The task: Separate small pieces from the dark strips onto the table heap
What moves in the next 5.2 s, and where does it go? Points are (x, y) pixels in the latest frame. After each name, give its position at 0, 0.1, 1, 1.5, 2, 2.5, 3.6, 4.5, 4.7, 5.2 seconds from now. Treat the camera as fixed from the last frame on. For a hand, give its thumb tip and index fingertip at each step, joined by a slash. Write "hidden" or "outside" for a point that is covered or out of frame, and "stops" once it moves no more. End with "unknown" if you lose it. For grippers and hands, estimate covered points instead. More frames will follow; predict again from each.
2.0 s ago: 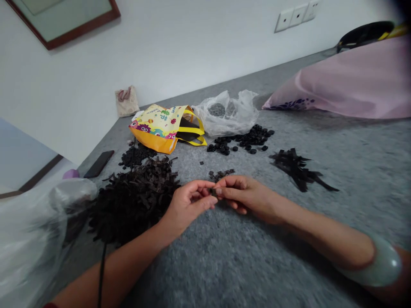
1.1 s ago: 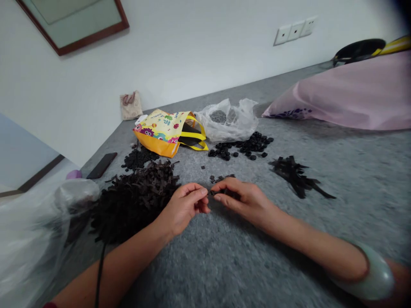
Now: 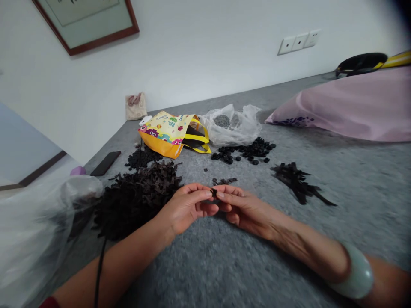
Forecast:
left hand: (214, 192)/(208, 192) (214, 194)/(207, 194) (214, 196)/(206, 193) (213, 197)/(210, 191) (211, 199)/(210, 203) (210, 193)/(206, 197) (212, 199)/(201, 199) (214, 197)/(209, 199) (211, 196)/(208, 200) (209, 192)/(210, 195)
right hand: (215, 195)/(213, 193) (215, 196)/(212, 193) (213, 199)/(210, 197) (217, 201)/(212, 200) (217, 202)/(212, 198) (219, 201)/(213, 198) (219, 204)/(214, 201) (218, 202)/(213, 200) (216, 203)/(212, 197) (215, 198)/(219, 204)

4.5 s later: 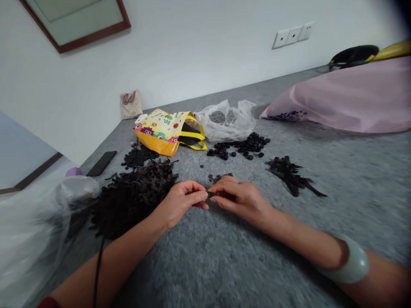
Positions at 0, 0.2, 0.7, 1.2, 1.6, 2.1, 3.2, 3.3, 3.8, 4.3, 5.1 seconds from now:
black strap with small buckle: (209, 194) (208, 191) (209, 193) (209, 189) (210, 190) (211, 189) (210, 195) (209, 195) (212, 209) (213, 206) hidden
left hand: (209, 193)/(204, 195) (206, 192)/(203, 196) (204, 188)/(205, 191) (204, 191)/(206, 190) (209, 192)/(209, 190) (207, 189)/(207, 191) (209, 197)/(212, 195) (208, 198)/(212, 195) (215, 212)/(206, 221) (210, 208)/(206, 212) (160, 196)/(161, 182)
right hand: (213, 197)/(208, 196) (211, 199)/(207, 193) (210, 194)/(213, 200) (211, 190)/(212, 196) (211, 192)/(213, 194) (210, 193)/(214, 197) (213, 193)/(219, 201) (214, 193)/(219, 203) (216, 208)/(223, 219) (220, 213)/(217, 216) (214, 230)/(215, 232)

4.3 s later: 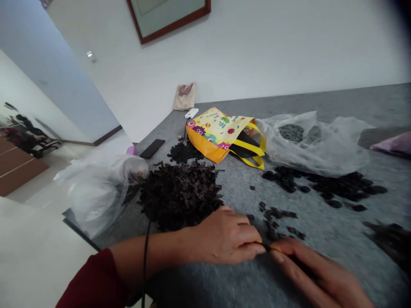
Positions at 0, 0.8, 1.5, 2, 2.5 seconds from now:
left hand: (264, 249)/(255, 248) (198, 199)/(202, 185) unknown
right hand: (275, 260)/(268, 259) (266, 280)/(262, 278) (293, 274)/(282, 266) (387, 243)/(376, 218) outside/(397, 233)

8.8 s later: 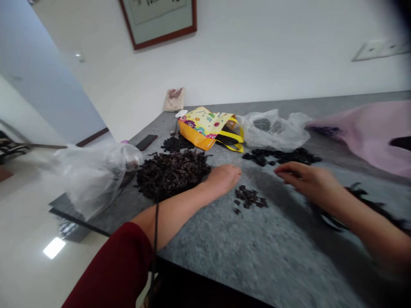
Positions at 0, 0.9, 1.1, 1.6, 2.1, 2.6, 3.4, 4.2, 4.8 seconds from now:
black strap with small buckle: hidden (248, 185) (247, 186) (247, 188) (247, 189) (245, 185) (245, 187) (246, 177) (246, 180)
left hand: (235, 175)/(238, 179) (243, 188)/(245, 182) (242, 188)/(245, 181) (243, 191)/(250, 186) (245, 191)/(255, 188) (243, 184)/(243, 184) (246, 184)/(243, 187) (244, 178)/(242, 175) (246, 178)/(240, 177)
right hand: (271, 173)/(271, 174) (251, 186)/(247, 188) (250, 187)/(248, 188) (249, 190)/(250, 194) (247, 191)/(250, 194) (247, 188)/(245, 190) (245, 189)/(244, 189) (250, 180)/(245, 180) (249, 182)/(242, 181)

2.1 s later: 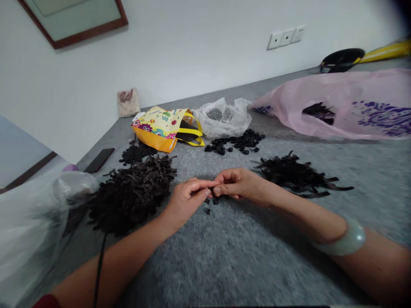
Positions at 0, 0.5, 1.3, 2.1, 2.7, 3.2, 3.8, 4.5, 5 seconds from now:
black strap with small buckle: (211, 188) (209, 184) (209, 186) (206, 177) (207, 180) (205, 183) (204, 187) (210, 186) (206, 185)
left hand: (210, 191)/(218, 185) (207, 184)/(207, 183) (209, 183)/(207, 187) (203, 180)/(202, 176) (206, 179)/(201, 178) (205, 185)/(198, 182) (204, 189)/(199, 182) (209, 188)/(204, 185) (202, 186)/(202, 189)
right hand: (210, 192)/(215, 192) (209, 188)/(210, 189) (208, 190)/(209, 188) (209, 181)/(207, 180) (209, 183)/(205, 182) (205, 186)/(203, 185) (206, 189)/(203, 186) (211, 189)/(207, 188) (210, 189)/(205, 187)

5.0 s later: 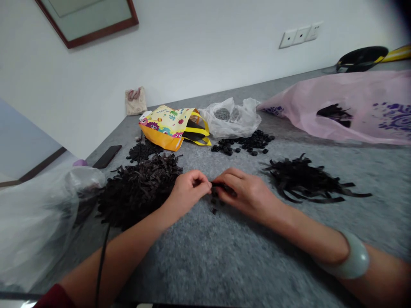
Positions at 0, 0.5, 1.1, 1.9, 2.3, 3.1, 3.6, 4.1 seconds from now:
left hand: (209, 185)/(209, 189) (210, 185)/(206, 186) (206, 186)/(200, 186) (214, 184)/(210, 186) (214, 184)/(209, 187) (213, 186)/(209, 187) (212, 185)/(207, 187) (217, 191)/(219, 185)
right hand: (217, 189)/(211, 187) (216, 189)/(210, 187) (220, 188)/(214, 185) (217, 189)/(213, 186) (215, 185)/(217, 189) (214, 187)/(219, 184) (214, 185)/(217, 187) (217, 185)/(220, 188)

